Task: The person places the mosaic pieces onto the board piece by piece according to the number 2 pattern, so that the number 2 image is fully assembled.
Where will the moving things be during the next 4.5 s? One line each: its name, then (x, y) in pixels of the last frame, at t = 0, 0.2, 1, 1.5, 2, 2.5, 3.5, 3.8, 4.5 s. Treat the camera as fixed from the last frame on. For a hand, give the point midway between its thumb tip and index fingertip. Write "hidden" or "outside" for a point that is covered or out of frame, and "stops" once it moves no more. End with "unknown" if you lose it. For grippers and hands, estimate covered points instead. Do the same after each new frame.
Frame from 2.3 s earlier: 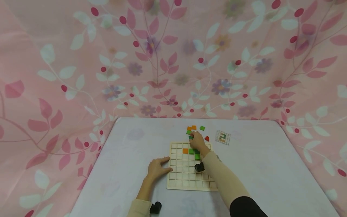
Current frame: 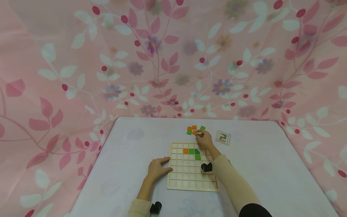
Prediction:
dark green quarter-circle tile: (198, 135) (201, 139) (195, 160) hidden hidden hidden (197, 162) stops
right hand: (195, 136) (200, 138) (192, 161) (193, 161) (195, 163) (194, 164) (195, 164) (195, 163) (201, 152)

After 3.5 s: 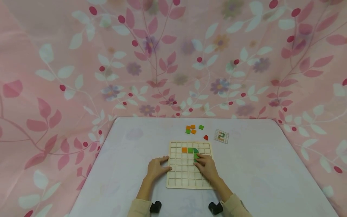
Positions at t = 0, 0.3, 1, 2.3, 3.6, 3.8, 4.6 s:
orange square tile: (194, 132) (194, 132) (194, 132) (194, 134) (197, 146) (195, 154) (196, 158)
right hand: (194, 163) (194, 162) (199, 151) (193, 136) (195, 148) (194, 156) (195, 160)

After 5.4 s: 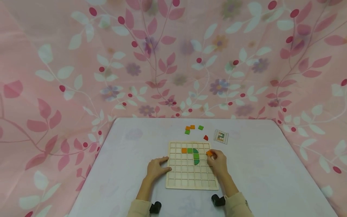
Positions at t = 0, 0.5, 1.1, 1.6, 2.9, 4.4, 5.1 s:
light green square tile: (201, 128) (201, 128) (201, 128) (201, 128) (191, 154) (190, 162) (190, 162)
right hand: (208, 155) (209, 138) (199, 131) (196, 131) (190, 154) (190, 165) (186, 164)

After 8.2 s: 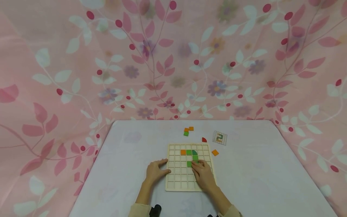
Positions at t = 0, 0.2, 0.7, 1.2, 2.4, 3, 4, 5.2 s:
right hand: (191, 168) (192, 168) (190, 167) (189, 167) (192, 149) (203, 142) (213, 150) (203, 140)

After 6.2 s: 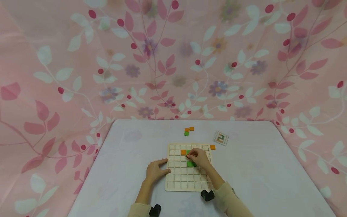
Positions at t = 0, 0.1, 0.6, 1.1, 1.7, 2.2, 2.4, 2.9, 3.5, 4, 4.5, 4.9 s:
red quarter-circle tile: (188, 156) (185, 160) (183, 160) (182, 162) stops
right hand: (187, 156) (184, 159) (180, 162) (180, 163) (181, 164) (182, 166) (181, 166) (182, 165) (182, 166) (182, 168) (203, 153) (214, 151)

